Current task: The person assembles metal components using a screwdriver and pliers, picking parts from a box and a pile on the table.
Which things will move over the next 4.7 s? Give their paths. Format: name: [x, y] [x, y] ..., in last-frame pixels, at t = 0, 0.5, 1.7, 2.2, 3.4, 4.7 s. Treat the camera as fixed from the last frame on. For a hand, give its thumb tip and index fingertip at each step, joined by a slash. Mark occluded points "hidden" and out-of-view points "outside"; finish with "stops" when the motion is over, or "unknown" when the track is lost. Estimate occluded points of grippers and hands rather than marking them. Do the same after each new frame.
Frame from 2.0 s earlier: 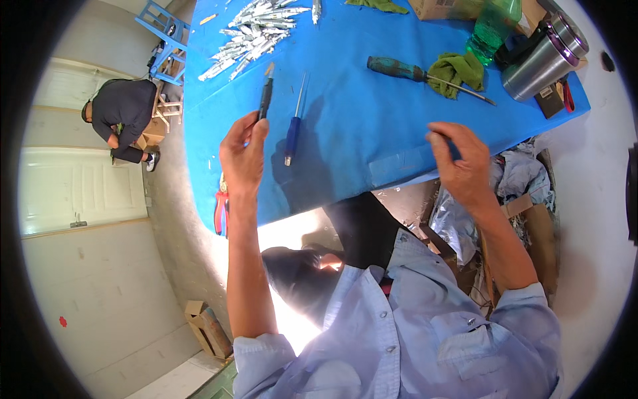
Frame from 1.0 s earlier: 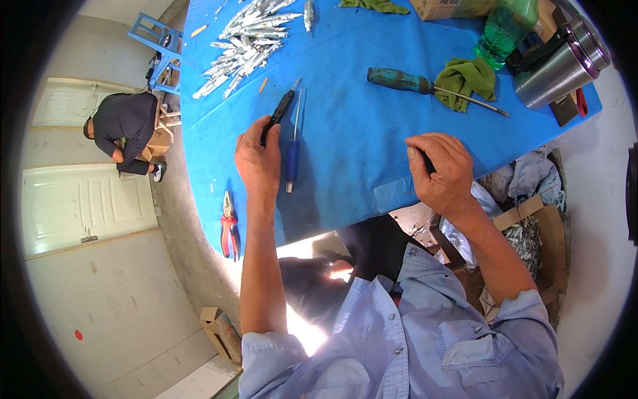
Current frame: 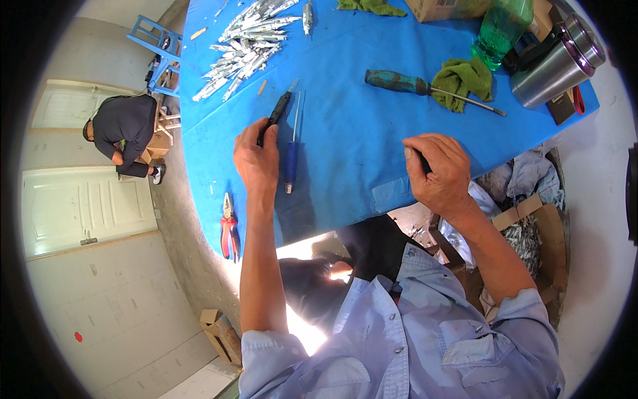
black electric toothbrush core with metal shaft: [276, 114] [274, 119] [255, 184] [258, 184] [258, 185] [250, 181]
left hand: [272, 128]/[266, 121] [271, 133]/[263, 126] [257, 203]/[253, 199] [260, 205]/[255, 201] [261, 202]/[255, 199] [248, 200]/[243, 197]
right hand: [411, 149]/[411, 144] [412, 148]/[411, 144] [291, 104]/[294, 99] [292, 104]/[294, 97] [298, 103]/[302, 99] [548, 236]/[549, 234]

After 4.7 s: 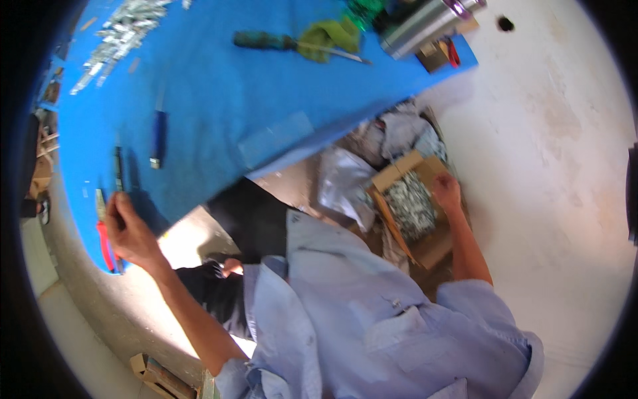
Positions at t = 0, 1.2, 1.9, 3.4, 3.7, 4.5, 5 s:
black electric toothbrush core with metal shaft: [119, 174] [130, 172] [138, 127] [126, 70] [186, 42] outside outside
left hand: [119, 195]/[114, 194] [136, 194]/[126, 194] [134, 145]/[129, 139] [124, 83]/[121, 78] [169, 54]/[168, 47] [213, 3]/[209, 3] outside
right hand: [435, 180]/[436, 179] [292, 82]/[294, 80] [293, 81]/[295, 79] [291, 87]/[294, 86] [292, 87]/[294, 86] [291, 94]/[293, 91] [290, 95]/[293, 93]

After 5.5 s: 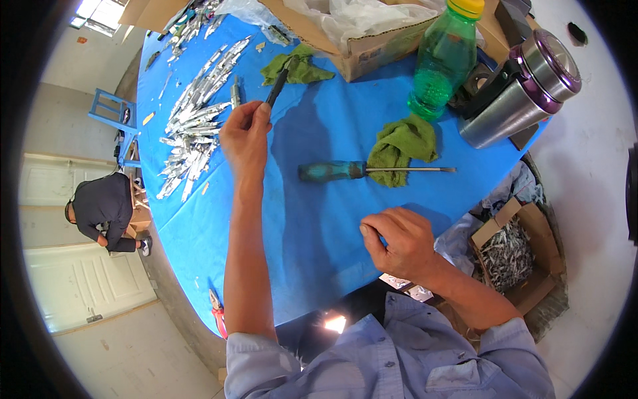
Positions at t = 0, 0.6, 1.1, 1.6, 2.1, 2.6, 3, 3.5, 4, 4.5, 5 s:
black electric toothbrush core with metal shaft: [275, 92] [356, 86] [347, 98] [288, 252] [291, 320] [288, 344] [292, 340] [294, 333] [298, 325] stops
left hand: [266, 105]/[264, 106] [348, 94]/[343, 90] [332, 110]/[329, 109] [259, 261]/[280, 251] [270, 332]/[285, 319] [277, 349]/[288, 334] [282, 344]/[293, 334] [288, 343]/[295, 334] [291, 338]/[297, 329] [286, 335]/[297, 327] [282, 336]/[297, 328]
right hand: [370, 225]/[371, 227] [365, 228]/[368, 226] [362, 229]/[367, 228] [369, 213]/[371, 212] [300, 331]/[296, 322] [287, 347]/[285, 336] [291, 339]/[283, 332] [292, 326]/[287, 317] [298, 311]/[297, 306] [300, 312]/[295, 302] [301, 313]/[291, 306]

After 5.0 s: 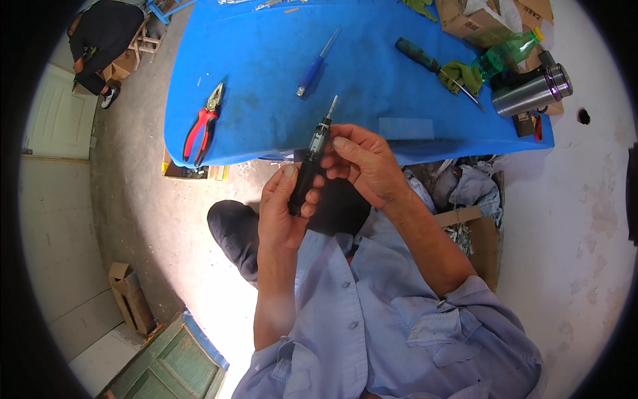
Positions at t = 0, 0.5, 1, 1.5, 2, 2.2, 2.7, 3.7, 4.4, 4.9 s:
black electric toothbrush core with metal shaft: [311, 163] [311, 164] [281, 153] [277, 161] [285, 164] [291, 166] [287, 160] [336, 186] [178, 164] [179, 95]
left hand: [285, 165]/[305, 165] [286, 166]/[304, 166] [258, 159]/[275, 157] [255, 168]/[270, 165] [263, 171]/[278, 172] [267, 171]/[282, 171] [264, 168]/[277, 163] [327, 205]/[317, 187] [175, 190]/[189, 199] [165, 105]/[174, 116]
right hand: [337, 137]/[324, 130] [341, 168]/[334, 169] [477, 237]/[480, 238] [355, 158]/[353, 148] [332, 144]/[336, 142] [336, 148]/[341, 146] [467, 235]/[469, 234] [343, 177]/[334, 172] [345, 111]/[345, 97] [352, 107]/[352, 96]

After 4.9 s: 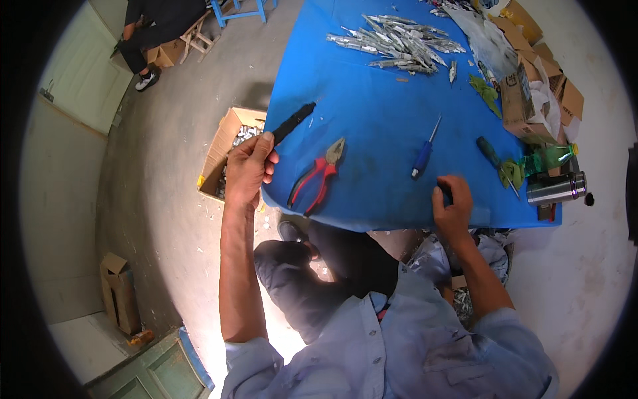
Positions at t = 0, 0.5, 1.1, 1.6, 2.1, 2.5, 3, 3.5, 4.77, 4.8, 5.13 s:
black electric toothbrush core with metal shaft: [287, 128] [290, 102] [288, 39] [295, 29] [292, 32] [288, 34] [286, 32] [306, 23] [366, 159] [363, 160] [336, 171]
left hand: [269, 132]/[275, 148] [273, 105]/[278, 121] [273, 43]/[279, 53] [283, 30]/[286, 37] unknown
right hand: [439, 190]/[442, 180] [440, 193]/[443, 184] [441, 200]/[443, 190] [442, 207]/[442, 196] [441, 206]/[441, 195] [441, 206]/[441, 195] [441, 206]/[440, 196] [439, 206]/[439, 197] [433, 191]/[435, 183] stops

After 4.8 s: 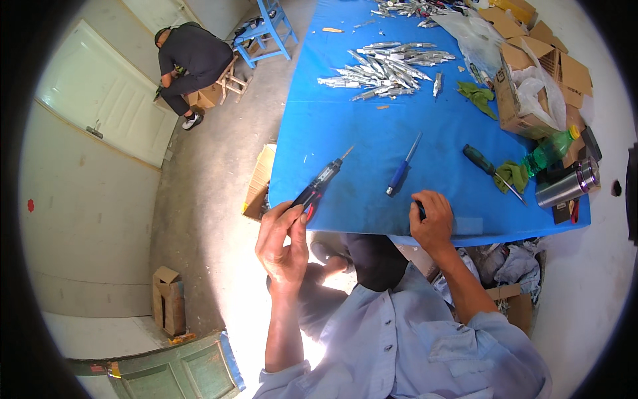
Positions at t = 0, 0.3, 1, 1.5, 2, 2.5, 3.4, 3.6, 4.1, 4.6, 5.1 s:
black electric toothbrush core with metal shaft: [314, 187] [303, 196] [298, 208] [327, 219] [349, 231] [358, 233] [308, 204] [308, 193] [289, 171] [300, 129] [301, 128]
left hand: [302, 215]/[298, 208] [292, 223]/[290, 217] [289, 236]/[285, 231] [313, 246]/[313, 243] [334, 258]/[336, 251] [344, 268]/[349, 256] [285, 225]/[279, 216] [282, 220]/[278, 211] [272, 184]/[269, 183] [289, 142]/[287, 134] [298, 187]/[285, 179]
right hand: [417, 205]/[417, 197] [417, 205]/[417, 197] [418, 203]/[417, 195] [374, 216]/[381, 218] [365, 214]/[365, 230] [374, 222]/[371, 235] [503, 333]/[504, 334] [499, 319]/[499, 322] [461, 222]/[463, 221] [451, 202]/[452, 203] [452, 199]/[454, 199]

